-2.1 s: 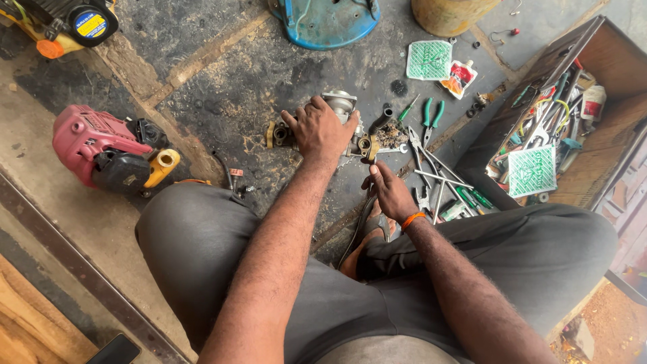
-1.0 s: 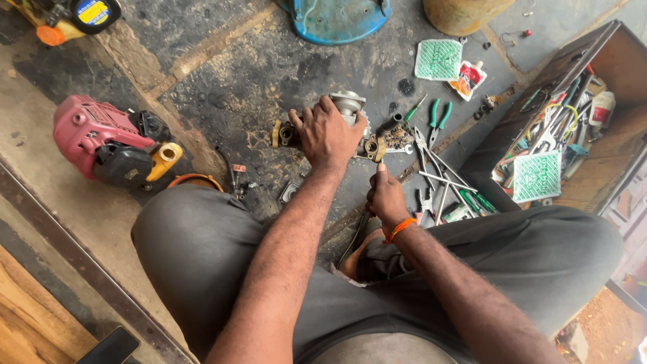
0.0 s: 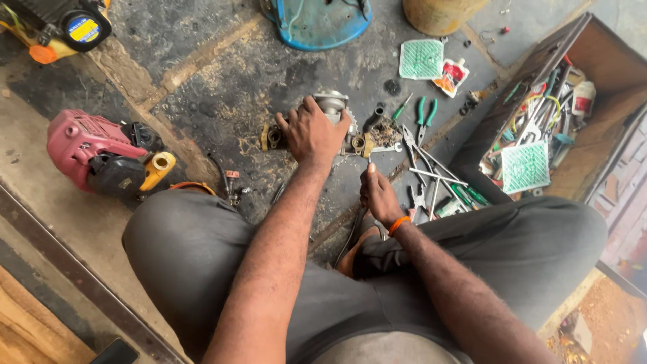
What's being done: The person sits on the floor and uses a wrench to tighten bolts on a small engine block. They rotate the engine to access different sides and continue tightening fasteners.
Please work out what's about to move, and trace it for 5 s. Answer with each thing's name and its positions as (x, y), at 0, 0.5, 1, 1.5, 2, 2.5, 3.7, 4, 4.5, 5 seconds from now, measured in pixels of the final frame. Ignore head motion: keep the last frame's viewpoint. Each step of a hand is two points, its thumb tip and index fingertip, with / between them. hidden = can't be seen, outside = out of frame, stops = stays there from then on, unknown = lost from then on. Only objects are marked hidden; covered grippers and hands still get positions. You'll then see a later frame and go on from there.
right hand: (372, 166)/(366, 187) (372, 166)/(353, 173) (370, 164)/(357, 182) (371, 163)/(362, 186) (372, 163)/(358, 189) (374, 163)/(372, 189) (373, 159)/(363, 180) (352, 171)/(358, 180) (369, 164)/(358, 181) (362, 170)/(363, 176)

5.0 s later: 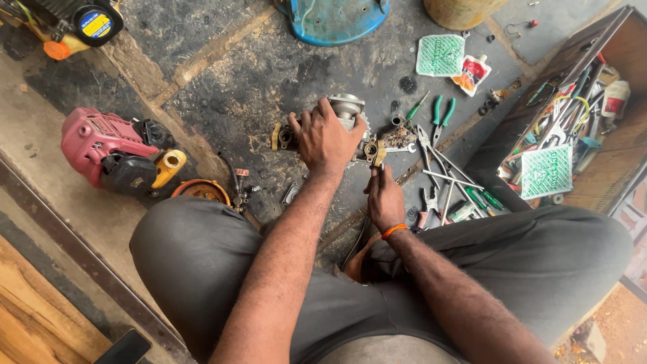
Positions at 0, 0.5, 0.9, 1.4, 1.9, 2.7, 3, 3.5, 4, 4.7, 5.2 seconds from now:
left hand: (357, 118)/(321, 104) (354, 117)/(320, 104) (355, 117)/(318, 99) (354, 119)/(318, 100) (357, 126)/(333, 88) stops
right hand: (374, 170)/(374, 176) (371, 173)/(379, 173) (372, 178)/(382, 170) (371, 187)/(386, 175) (376, 181)/(383, 178) (374, 176)/(375, 178) (370, 181)/(372, 175) (368, 182)/(384, 156) (379, 183)/(382, 161) (386, 178)/(388, 168) (377, 176)/(379, 165)

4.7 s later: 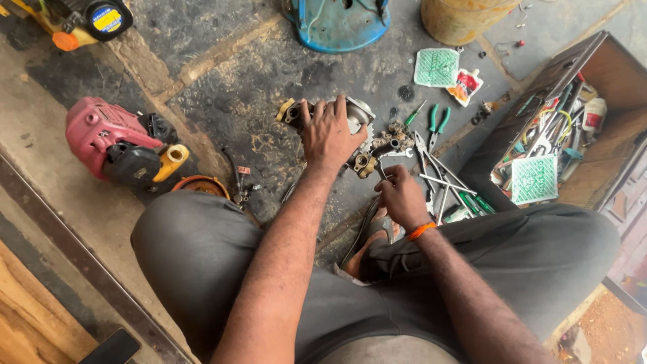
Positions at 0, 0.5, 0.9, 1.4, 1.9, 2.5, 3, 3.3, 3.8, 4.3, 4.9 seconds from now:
right hand: (384, 182)/(385, 172) (376, 178)/(377, 169) (375, 182)/(378, 170) (375, 185)/(380, 171) (379, 191)/(382, 173) (381, 186)/(381, 171) (382, 188)/(383, 175) (379, 193)/(381, 184) (371, 191)/(377, 171) stops

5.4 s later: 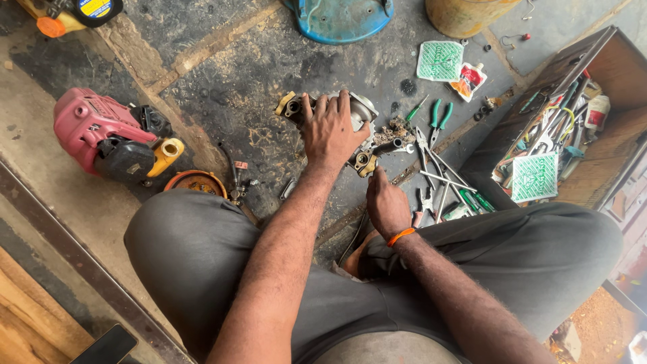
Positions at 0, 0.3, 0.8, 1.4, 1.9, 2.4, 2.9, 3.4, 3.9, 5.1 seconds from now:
metal engine pump block with brass fittings: (340, 124) (339, 124) (340, 126) (334, 122) (326, 110) (327, 120) (331, 120) (327, 109) (325, 111) (331, 116)
small steel wrench: (376, 172) (376, 172) (376, 172) (391, 172) (381, 166) (375, 166) (392, 167) (392, 159) (383, 164) (381, 164)
left hand: (368, 123)/(340, 87) (367, 123)/(340, 88) (367, 125)/(342, 89) (361, 108)/(320, 68) (319, 83)/(285, 87) (298, 98)/(276, 113) (302, 91)/(289, 104) (293, 90)/(290, 104) (293, 85)/(287, 102) (327, 134)/(303, 100)
right hand: (372, 180)/(377, 175) (373, 175)/(376, 177) (372, 178)/(375, 177) (389, 176)/(387, 181) (383, 171)/(377, 173) (373, 155)/(367, 158) (392, 172)/(387, 167) (399, 165)/(392, 159) (393, 169)/(381, 160) (384, 168)/(378, 160)

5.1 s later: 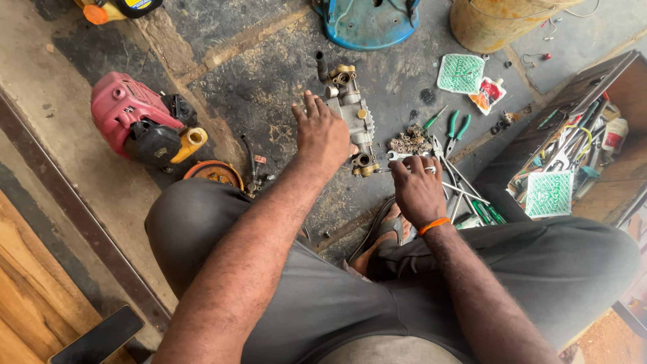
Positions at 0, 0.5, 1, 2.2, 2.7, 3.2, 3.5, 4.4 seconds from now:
small steel wrench: (395, 170) (383, 175) (367, 186) (397, 168) (395, 171) (391, 171) (390, 170) (371, 189)
left hand: (345, 137)/(324, 101) (333, 133)/(320, 96) (332, 133)/(319, 95) (345, 139)/(326, 95) stops
right hand: (397, 174)/(393, 166) (373, 182)/(388, 171) (356, 191)/(350, 191) (409, 175)/(395, 164) (407, 178)/(393, 166) (406, 181)/(390, 168) (406, 174)/(393, 165) (365, 191)/(357, 197)

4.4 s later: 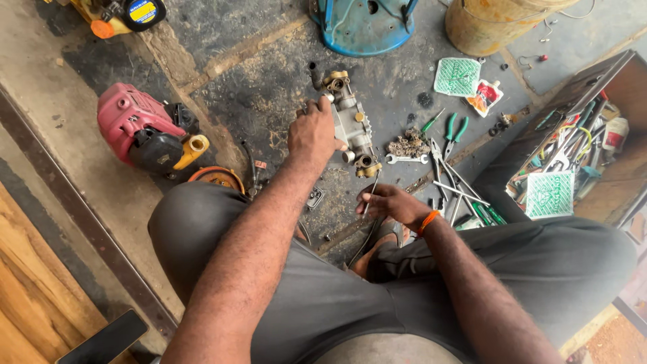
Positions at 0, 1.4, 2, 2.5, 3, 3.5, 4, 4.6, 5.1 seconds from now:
small steel wrench: (371, 192) (398, 168) (395, 170) (395, 171) (395, 171) (374, 191) (374, 203) (398, 172) (396, 171)
left hand: (341, 146)/(317, 103) (345, 149)/(323, 91) stops
right hand: (365, 194)/(357, 200) (414, 174)/(400, 167) (414, 176)/(392, 167) (413, 180)/(390, 168) (412, 182)/(392, 168) (375, 188)/(365, 191) (379, 194)/(372, 198) (402, 177)/(396, 170) (408, 177)/(394, 168)

